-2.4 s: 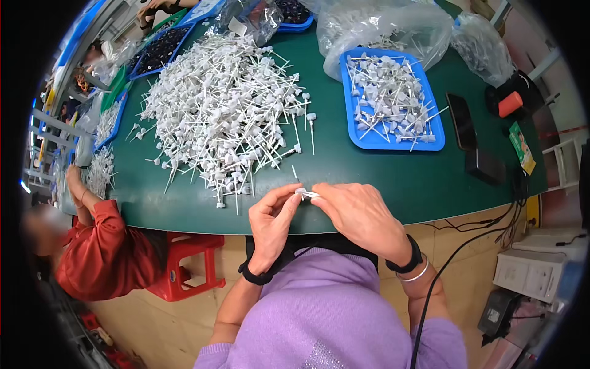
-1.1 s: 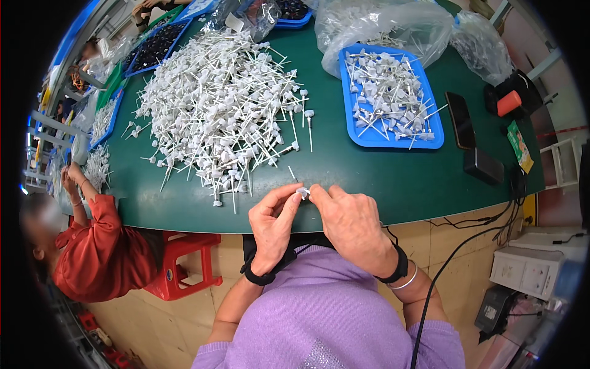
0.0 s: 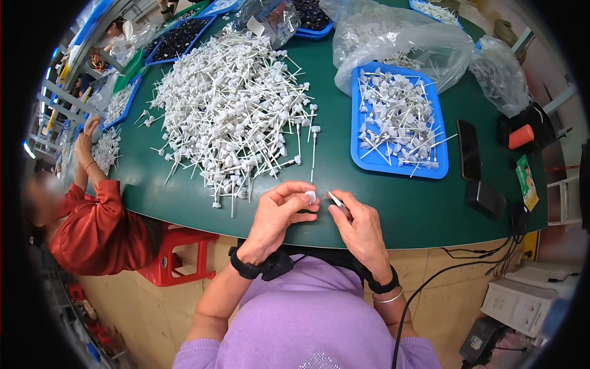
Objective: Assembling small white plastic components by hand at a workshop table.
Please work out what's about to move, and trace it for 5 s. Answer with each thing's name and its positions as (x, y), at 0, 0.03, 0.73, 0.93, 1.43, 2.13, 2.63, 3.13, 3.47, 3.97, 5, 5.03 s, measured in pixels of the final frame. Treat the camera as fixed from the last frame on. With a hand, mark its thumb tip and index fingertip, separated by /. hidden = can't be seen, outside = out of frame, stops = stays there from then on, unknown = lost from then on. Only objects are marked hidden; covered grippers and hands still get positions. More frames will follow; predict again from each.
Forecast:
small metal snips: (337, 202) (338, 202) (341, 200) (339, 198) (336, 191) (319, 197) (315, 197) (332, 196) (345, 199) (348, 204) (321, 201) (315, 200)
white plastic pump with stem: (311, 196) (311, 195) (315, 187) (313, 189) (311, 187) (310, 190) (308, 192) (310, 190) (313, 188) (320, 181) hidden hidden
white plastic pump with stem: (295, 161) (295, 161) (295, 161) (295, 161) (295, 161) (295, 161) (295, 161) (295, 161) (295, 161) (295, 161) (302, 183) (303, 185)
left hand: (306, 196)/(311, 186) (307, 195)/(312, 186) (314, 190)/(317, 182) (310, 191)/(314, 183) (312, 187)/(314, 182) (311, 191)/(314, 185) (308, 195)/(311, 187) (308, 194)/(312, 183) (309, 191)/(315, 180) (322, 176)/(328, 170) (296, 191)/(293, 183) (296, 193)/(293, 185)
right hand: (333, 208)/(335, 195) (333, 209)/(335, 195) (337, 207)/(336, 191) (336, 207)/(335, 193) (338, 200)/(338, 187) (330, 215)/(326, 193) (330, 219)/(326, 196) (338, 210)/(343, 200) (345, 209)/(352, 203) (349, 213)/(355, 207) (323, 208)/(324, 192) (320, 209)/(319, 192)

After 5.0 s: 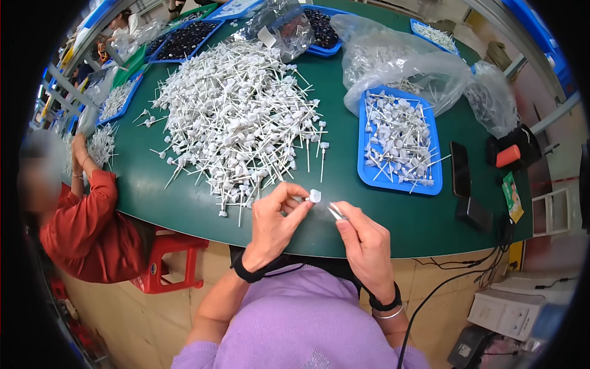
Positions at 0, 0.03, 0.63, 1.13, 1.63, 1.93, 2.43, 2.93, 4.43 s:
small metal snips: (336, 213) (330, 212) (315, 210) (314, 211) (314, 210) (313, 209) (312, 212) (312, 209) (309, 201)
white plastic pump with stem: (314, 196) (315, 198) (308, 205) (308, 206) (307, 206) (307, 206) (306, 206) (306, 203) (301, 194)
left hand: (308, 203)/(305, 195) (308, 205)/(305, 197) (304, 214)/(307, 200) (302, 216)/(307, 203) (302, 216)/(305, 201) (303, 216)/(306, 202) (302, 214)/(306, 200) (303, 210)/(306, 196) (300, 200)/(298, 189)
right hand: (338, 220)/(339, 205) (334, 220)/(335, 205) (322, 220)/(319, 205) (323, 221)/(320, 206) (322, 219)/(318, 205) (322, 218)/(319, 207) (319, 217)/(320, 212) (316, 212)/(312, 219) (311, 211)/(317, 202)

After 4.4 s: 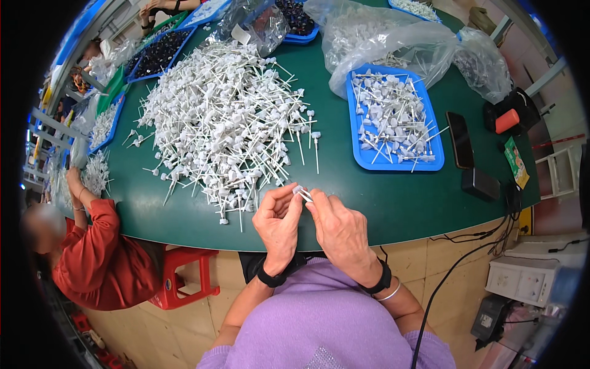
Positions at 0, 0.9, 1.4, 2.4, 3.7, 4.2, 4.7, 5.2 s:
small metal snips: (307, 196) (310, 197) (310, 199) (340, 207) (332, 125) (389, 93) (298, 198) (299, 200)
white plastic pump with stem: (316, 141) (316, 141) (316, 141) (316, 141) (328, 133) hidden hidden hidden
white plastic pump with stem: hidden hidden hidden hidden (298, 188) (285, 191) (291, 191) (293, 196)
left hand: (298, 196)/(294, 185) (299, 195)/(297, 183) (297, 196)/(297, 185) (299, 188)/(300, 182) (299, 199)/(298, 191) (287, 198)/(285, 190) (292, 203)/(291, 187) (291, 206)/(290, 189)
right hand: (310, 206)/(316, 196) (316, 202)/(314, 194) (314, 195)/(305, 210) (347, 205)/(332, 215) (334, 136)/(340, 127) (379, 103)/(387, 99) (306, 206)/(302, 191) (306, 207)/(303, 192)

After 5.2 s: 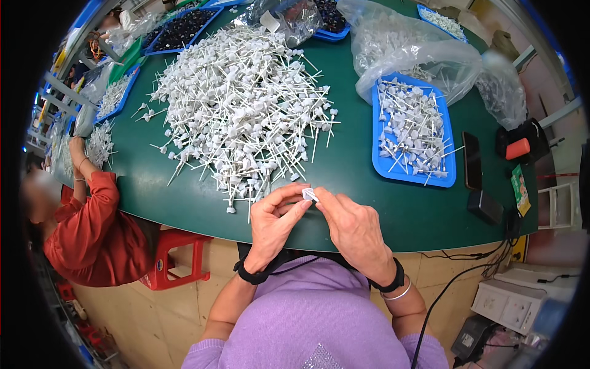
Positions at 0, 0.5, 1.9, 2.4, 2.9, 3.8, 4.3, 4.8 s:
small metal snips: (314, 198) (314, 200) (318, 197) (317, 196) (319, 198) (323, 205) (329, 204) (346, 203)
white plastic pump with stem: (308, 194) (307, 195) (307, 190) (308, 190) (309, 190) (311, 193) (309, 192) (320, 189)
left hand: (305, 204)/(305, 186) (303, 204)/(304, 187) (304, 194)/(306, 184) (308, 196)/(307, 184) (308, 195)/(307, 184) (308, 197)/(310, 186) (306, 193)/(309, 186) (320, 190)/(321, 185)
right hand: (321, 206)/(319, 191) (321, 207)/(319, 194) (324, 206)/(327, 200) (322, 206)/(327, 197) (323, 203)/(324, 196) (330, 200)/(315, 210) (336, 205)/(321, 214) (352, 205)/(337, 209)

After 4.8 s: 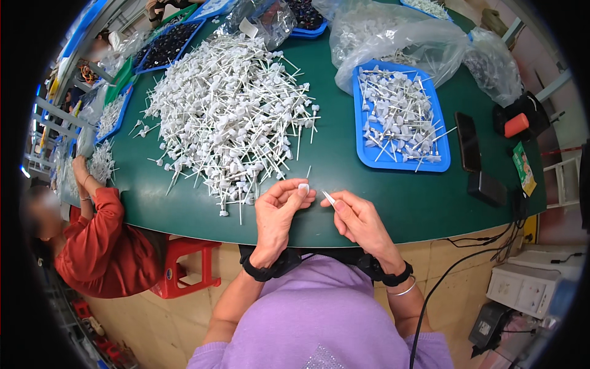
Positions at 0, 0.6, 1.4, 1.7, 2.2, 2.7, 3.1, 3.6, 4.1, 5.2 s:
small metal snips: (330, 199) (386, 200) (303, 213) (297, 198) stops
white plastic pump with stem: hidden hidden (256, 205) (287, 187) (290, 192) stops
left hand: (302, 188)/(304, 183) (340, 181)/(337, 164) (254, 209)/(257, 197) (284, 193)/(286, 178) (289, 199)/(288, 184) unknown
right hand: (335, 201)/(323, 206) (388, 199)/(374, 201) (309, 218)/(305, 212) (304, 207)/(302, 193) (303, 205)/(300, 189) (304, 205)/(300, 191) (307, 206)/(299, 192) (301, 203)/(301, 194) (303, 196)/(295, 212) (304, 205)/(305, 194)

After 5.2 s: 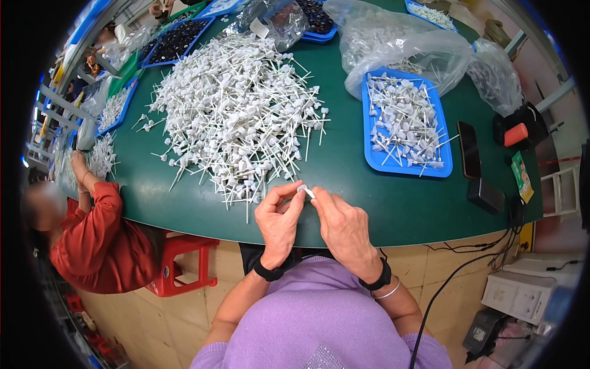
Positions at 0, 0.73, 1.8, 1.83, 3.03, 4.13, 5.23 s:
small metal snips: (310, 194) (314, 201) (383, 197) (382, 197) (309, 208) (310, 199) (308, 198)
white plastic pump with stem: hidden hidden hidden hidden (281, 174) (303, 196) (303, 195)
left hand: (301, 194)/(299, 183) (301, 196)/(302, 184) (403, 124)/(386, 87) (391, 120)/(376, 85) (280, 176)/(293, 173) (300, 203)/(306, 190) (301, 202)/(304, 190)
right hand: (316, 203)/(317, 192) (319, 197)/(307, 208) (387, 197)/(373, 198) (387, 198)/(373, 199) (315, 213)/(321, 208) (317, 206)/(316, 195) (317, 207)/(317, 196)

